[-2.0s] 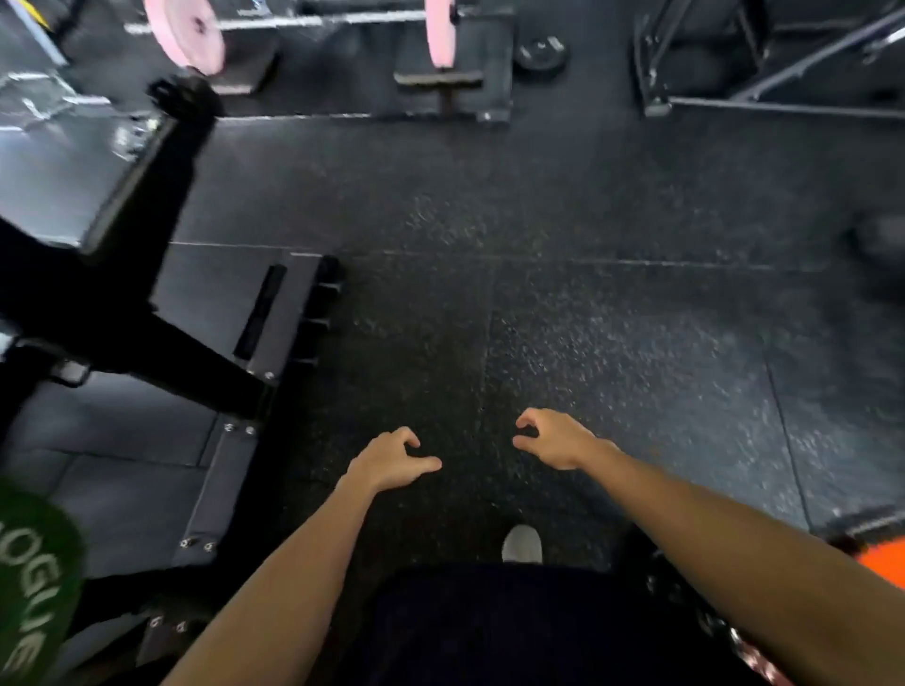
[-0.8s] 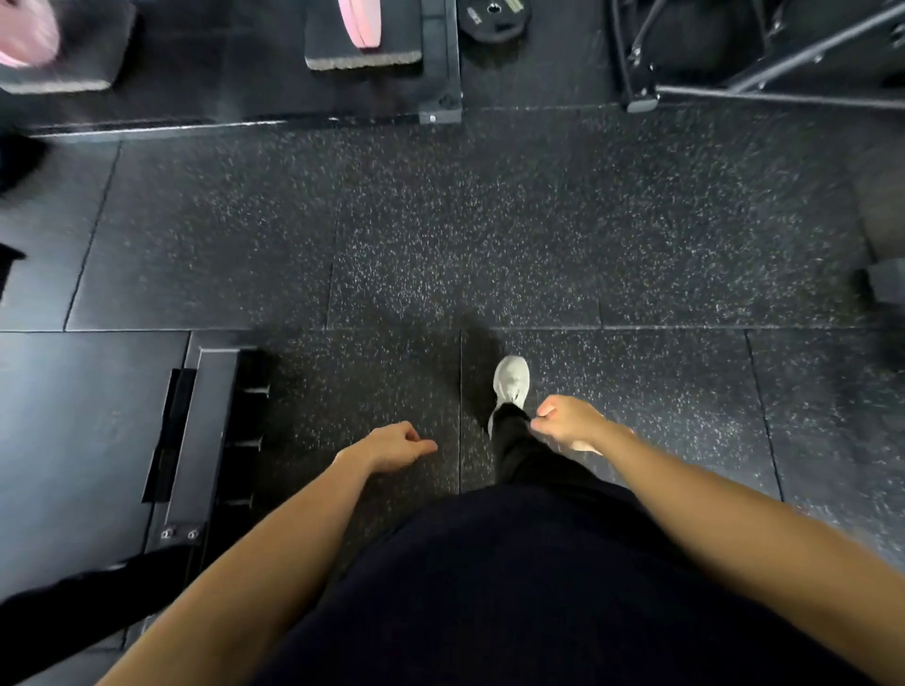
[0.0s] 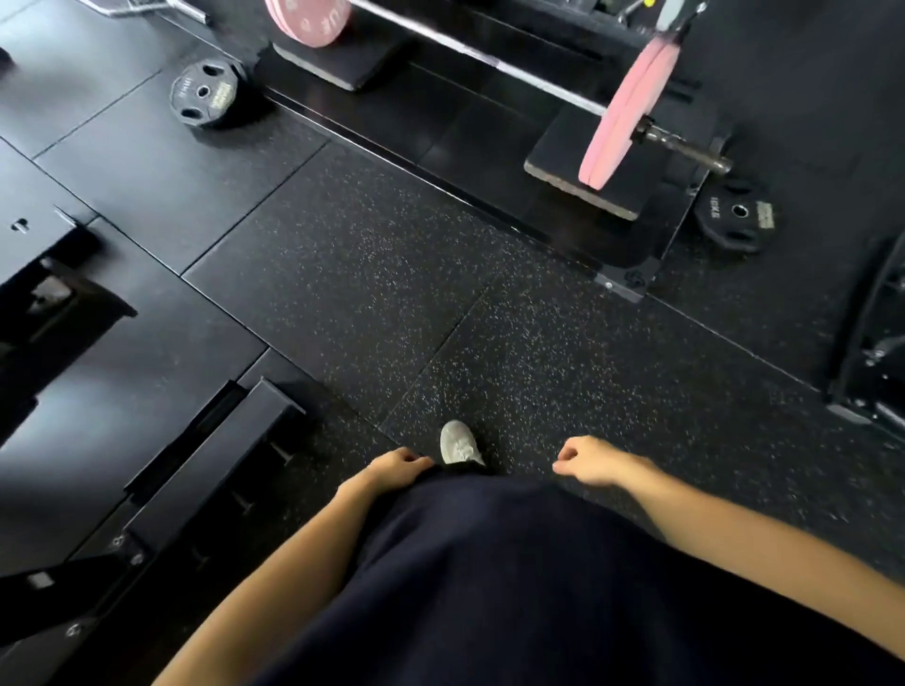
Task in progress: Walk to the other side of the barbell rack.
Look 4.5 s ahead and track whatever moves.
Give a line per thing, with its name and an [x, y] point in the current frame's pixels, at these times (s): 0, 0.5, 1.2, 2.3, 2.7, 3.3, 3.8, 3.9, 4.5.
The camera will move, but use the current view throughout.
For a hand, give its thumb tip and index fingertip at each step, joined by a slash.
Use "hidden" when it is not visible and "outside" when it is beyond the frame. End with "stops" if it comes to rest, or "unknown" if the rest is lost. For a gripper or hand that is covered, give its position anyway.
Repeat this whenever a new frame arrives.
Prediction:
left hand: [431, 451]/[415, 457] [369, 306]/[359, 321] [220, 150]/[222, 173] outside outside outside outside outside outside
right hand: [549, 454]/[556, 453] [451, 263]/[459, 266] [287, 108]/[296, 113] outside outside outside outside outside outside

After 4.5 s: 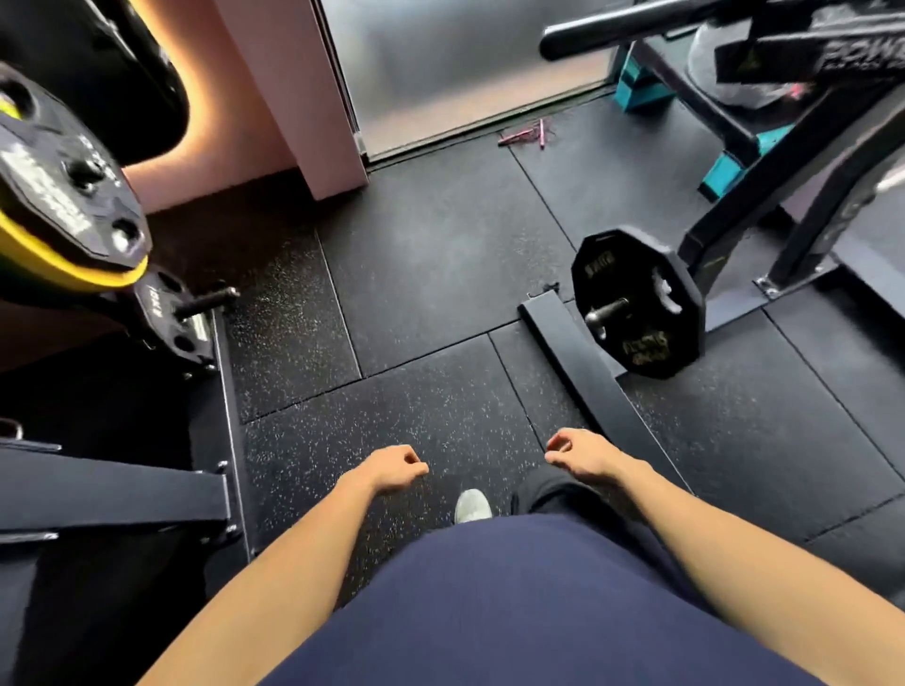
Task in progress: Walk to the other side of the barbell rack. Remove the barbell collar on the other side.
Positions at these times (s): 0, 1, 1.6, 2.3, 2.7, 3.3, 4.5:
left hand: [427, 468]/[419, 469] [396, 366]/[391, 386] [356, 392]/[358, 413] outside outside unknown
right hand: [547, 458]/[550, 454] [437, 289]/[433, 286] [358, 302]/[343, 304] [20, 282]/outside outside unknown

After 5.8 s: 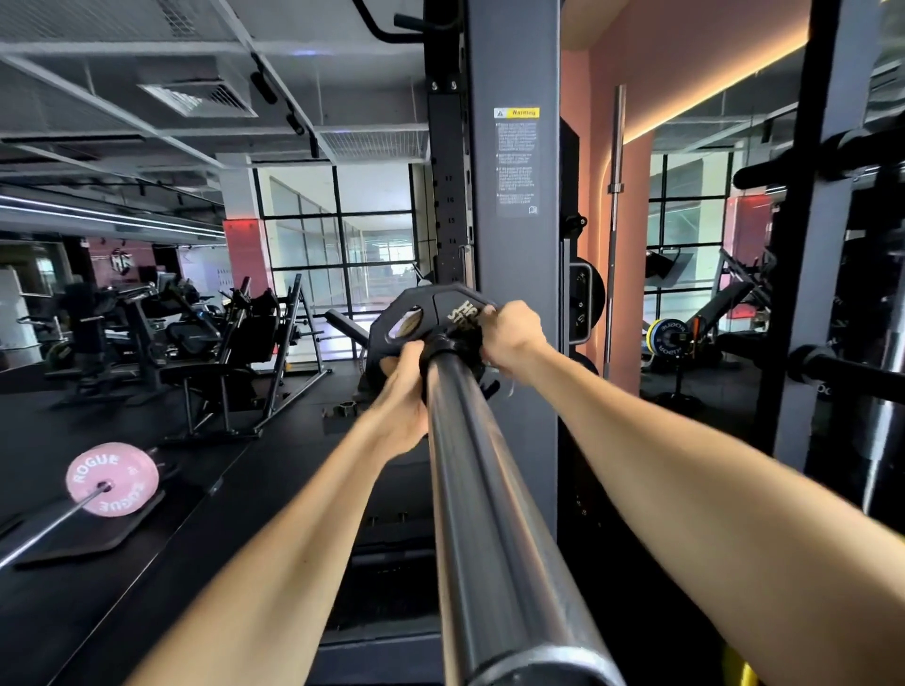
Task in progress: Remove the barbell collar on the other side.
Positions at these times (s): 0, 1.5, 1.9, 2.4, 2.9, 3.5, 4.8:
black barbell collar: [452, 354] [512, 598] outside outside [93, 615] [224, 581] [277, 627]
left hand: [437, 344]/[440, 354] [481, 629]/outside unknown
right hand: [493, 314]/[487, 340] [691, 590]/outside outside outside [129, 577]/[141, 594] [243, 565]/[259, 575] [298, 610]/[307, 624]

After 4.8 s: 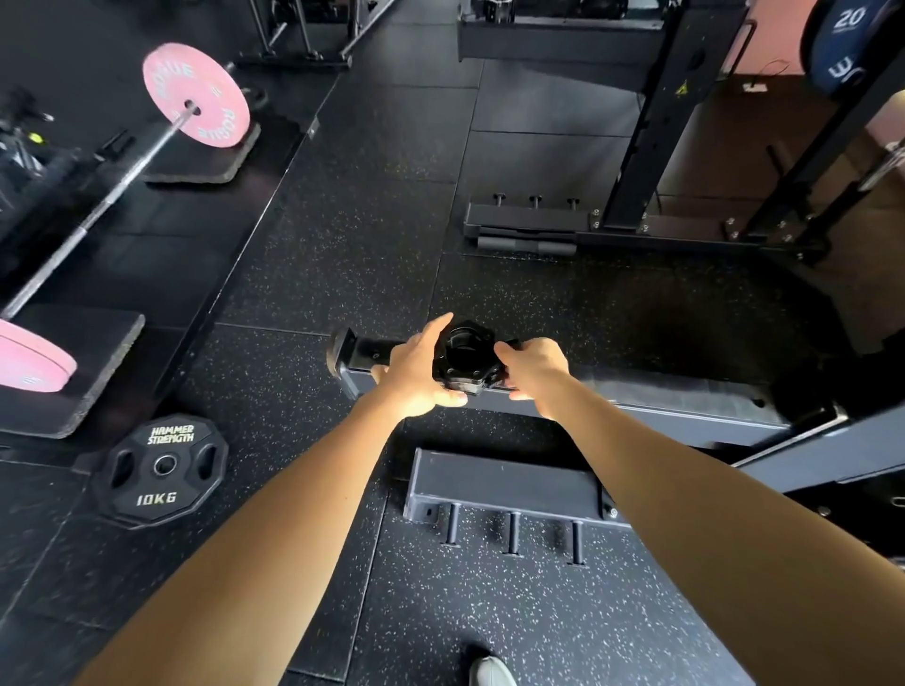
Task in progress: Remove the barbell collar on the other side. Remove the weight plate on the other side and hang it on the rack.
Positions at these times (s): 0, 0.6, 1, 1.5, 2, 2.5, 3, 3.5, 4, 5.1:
left hand: [468, 400]/[448, 315] [417, 437]/[372, 319] unknown
right hand: [501, 344]/[510, 359] [473, 384]/[508, 290] unknown

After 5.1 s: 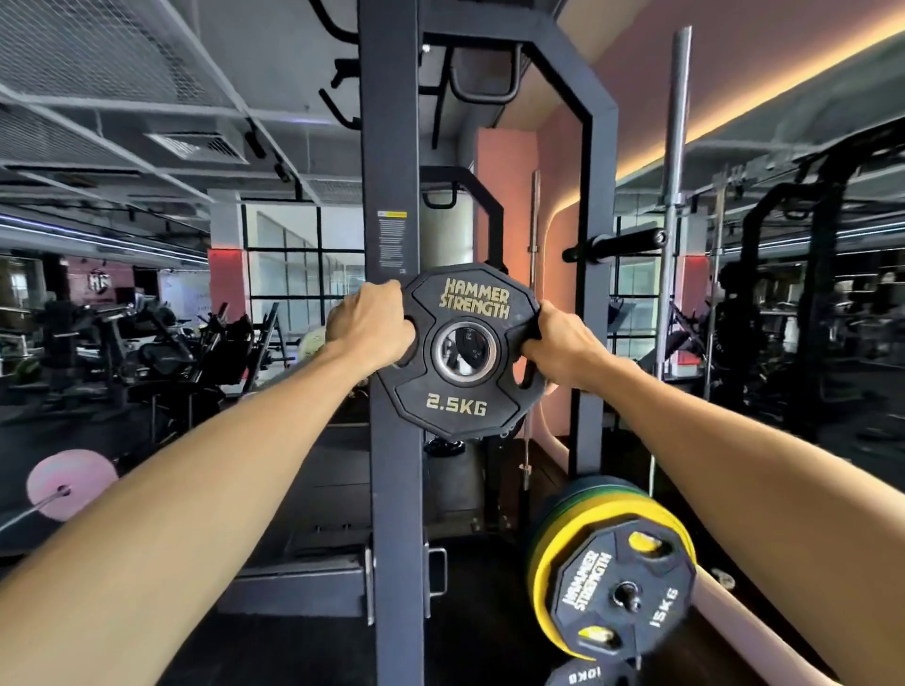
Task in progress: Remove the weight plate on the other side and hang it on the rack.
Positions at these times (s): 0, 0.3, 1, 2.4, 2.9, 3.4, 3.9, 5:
black 2.5 kg Hammer Strength plate: [464, 351] [529, 346] [613, 341] [640, 241] [606, 249] stops
left hand: [395, 318]/[397, 301] [471, 316]/[469, 305] [574, 320]/[573, 309] [611, 224]/[609, 220] [580, 233]/[577, 232] [579, 236]/[572, 228] [593, 314]/[577, 299] [374, 342]/[320, 310]
right hand: [535, 343]/[535, 328] [586, 340]/[584, 327] [659, 335]/[659, 327] [672, 237]/[673, 233] [635, 243]/[633, 243] [630, 247]/[631, 245] [631, 302]/[633, 295] [431, 340]/[415, 309]

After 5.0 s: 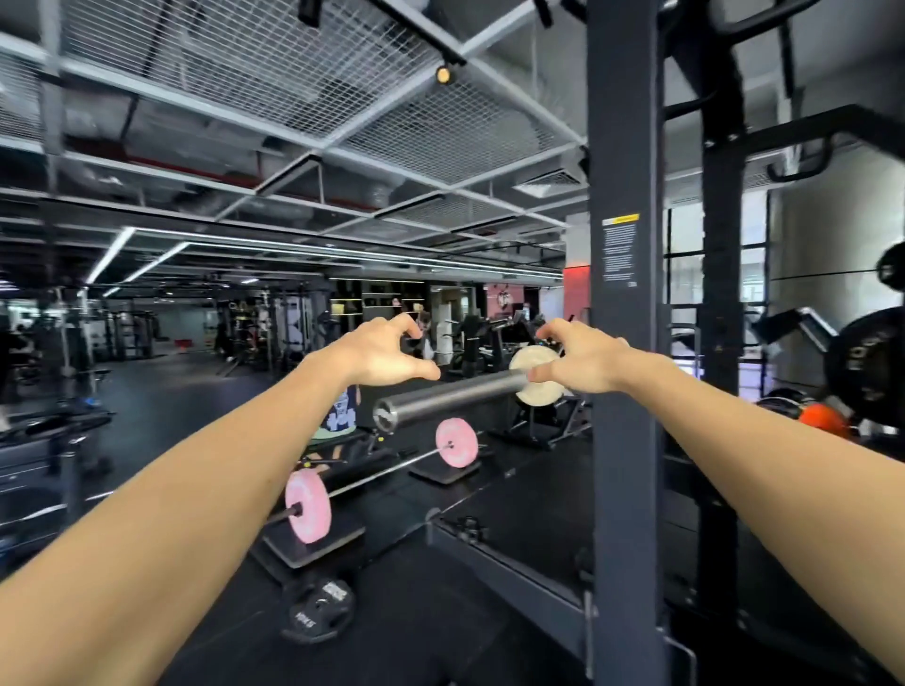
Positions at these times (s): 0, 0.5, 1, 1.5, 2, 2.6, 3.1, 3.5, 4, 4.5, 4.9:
small cream Rogue plate: [537, 376] [537, 376] [537, 376] [537, 375] [539, 378] [497, 389] [445, 405] [400, 415] [391, 380] [600, 392] outside
left hand: [430, 371]/[412, 339] [344, 367]/[335, 345] [429, 361]/[426, 345] [518, 365]/[523, 356] [526, 364]/[524, 361] [481, 375]/[484, 369] [426, 386]/[430, 381] [379, 392]/[381, 387] [370, 355]/[377, 350] [573, 356]/[572, 351] outside/[884, 366]
right hand: [512, 374]/[524, 337] [396, 360]/[414, 342] [488, 368]/[509, 351] [550, 375]/[567, 372] [543, 375]/[549, 376] [500, 387]/[510, 389] [446, 403]/[459, 408] [398, 414]/[416, 418] [391, 380]/[415, 384] [622, 399]/[644, 406] outside

